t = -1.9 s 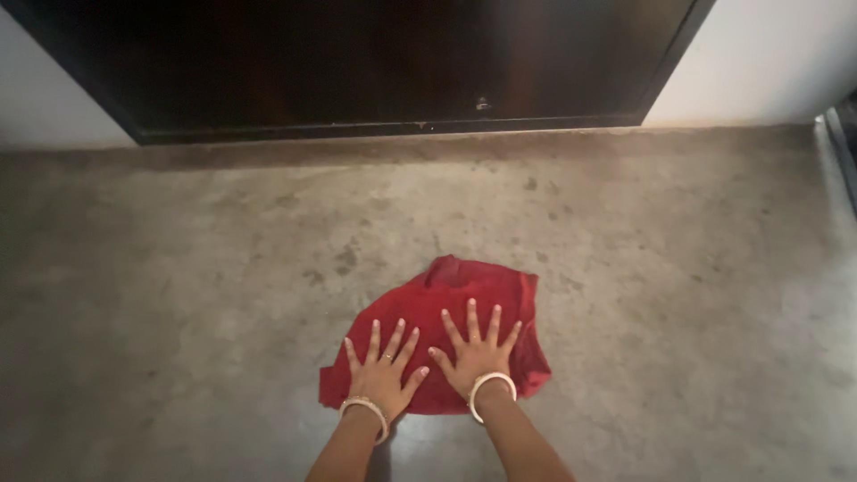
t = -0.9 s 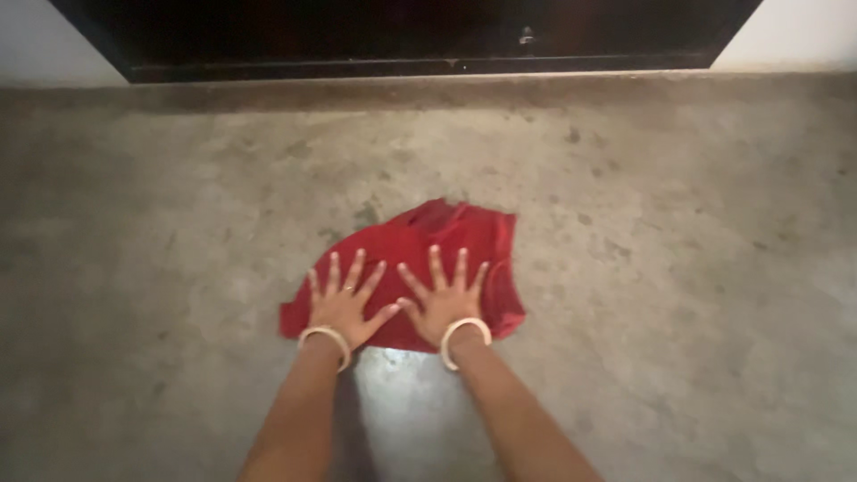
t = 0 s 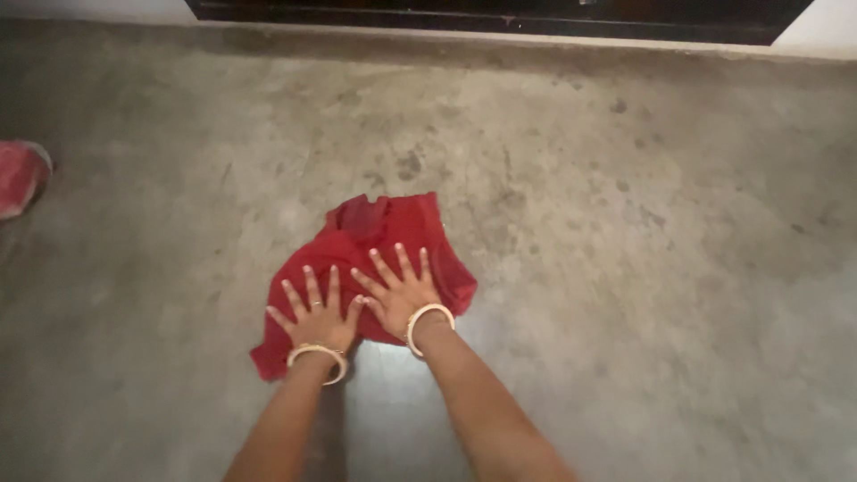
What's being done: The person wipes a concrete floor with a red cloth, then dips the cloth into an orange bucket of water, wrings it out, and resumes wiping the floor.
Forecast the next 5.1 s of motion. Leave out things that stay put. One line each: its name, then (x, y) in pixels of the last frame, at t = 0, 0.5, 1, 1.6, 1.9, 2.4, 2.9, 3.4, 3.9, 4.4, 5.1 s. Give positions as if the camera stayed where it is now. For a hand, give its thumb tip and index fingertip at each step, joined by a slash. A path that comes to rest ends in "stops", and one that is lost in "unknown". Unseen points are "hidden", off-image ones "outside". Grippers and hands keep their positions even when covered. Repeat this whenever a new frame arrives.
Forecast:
red cloth: (364, 278) (396, 302) (374, 313) (311, 350) (317, 302) (470, 271) (306, 254) (205, 328) (415, 276) (406, 310) (381, 357)
left hand: (360, 301)/(332, 269) (389, 330)/(369, 290) (336, 356)/(330, 313) (280, 353)/(270, 304) (268, 341)/(245, 297) (229, 328)/(208, 284) (181, 328)/(154, 287) (179, 344)/(150, 302) (191, 346)/(167, 303) (261, 314)/(239, 269) (301, 357)/(296, 301)
right hand: (367, 302)/(356, 270) (396, 332)/(393, 291) (336, 359)/(352, 300) (276, 415)/(273, 387) (289, 348)/(281, 308) (425, 267)/(458, 241) (253, 289)/(275, 241) (179, 384)/(177, 352) (390, 300)/(398, 264) (360, 339)/(374, 299) (364, 398)/(359, 356)

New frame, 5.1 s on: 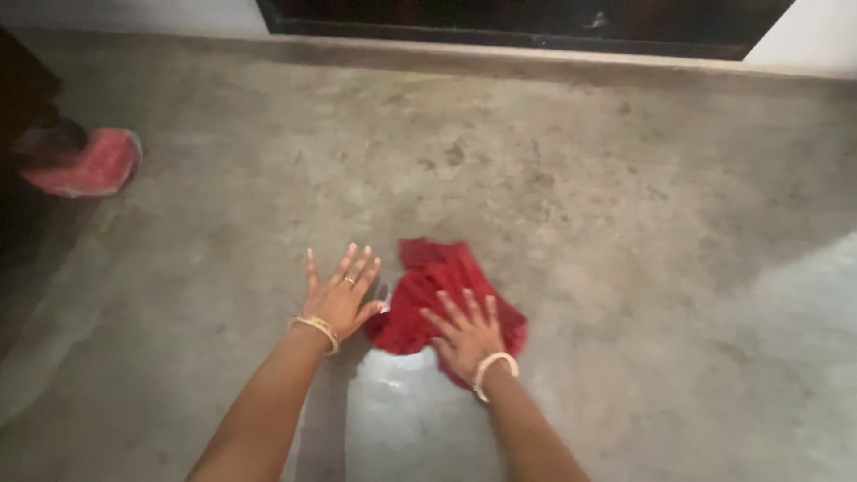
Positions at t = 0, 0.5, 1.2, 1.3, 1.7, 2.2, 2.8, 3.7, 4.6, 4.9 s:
red cloth: (445, 308) (664, 333) (509, 329) (497, 329) (534, 315) (564, 319) (575, 327) (296, 393) outside (281, 357)
left hand: (382, 305)/(376, 260) (449, 314)/(451, 269) (411, 303)/(417, 264) (404, 303)/(412, 265) (420, 309)/(432, 275) (436, 321)/(455, 283) (340, 335)/(359, 301) (166, 415)/(188, 364) outside/(78, 457) outside/(148, 432)
right hand: (433, 342)/(426, 309) (621, 336)/(640, 312) (470, 361)/(474, 323) (469, 372)/(462, 335) (515, 349)/(510, 315) (544, 351)/(543, 317) (526, 348)/(538, 308) (256, 461)/(250, 406) outside (262, 388)/(257, 348)

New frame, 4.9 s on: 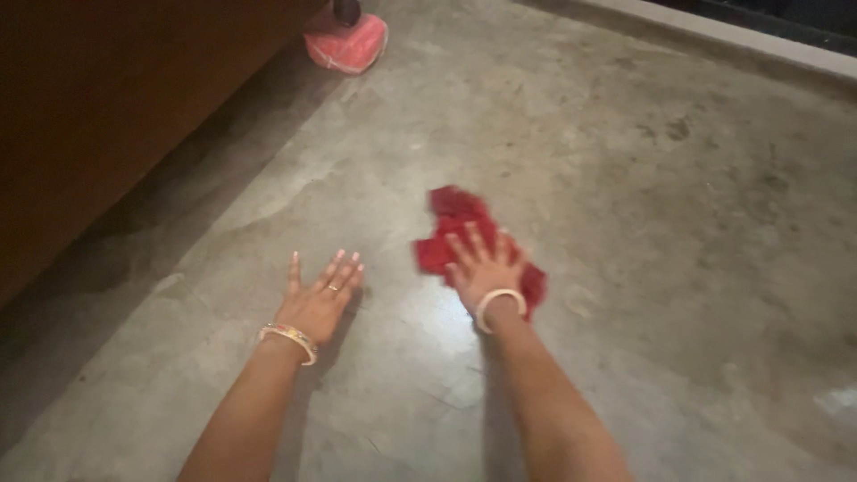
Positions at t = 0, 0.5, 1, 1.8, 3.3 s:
red cloth: (473, 250) (579, 314) (530, 344) outside (652, 426)
left hand: (330, 301)/(358, 267) (383, 277)/(403, 236) (459, 309)/(477, 266) (519, 342)/(550, 309) (590, 359)/(636, 333)
right hand: (451, 270)/(453, 236) (539, 323)/(553, 290) (490, 369)/(496, 328) outside (619, 444)/(621, 400)

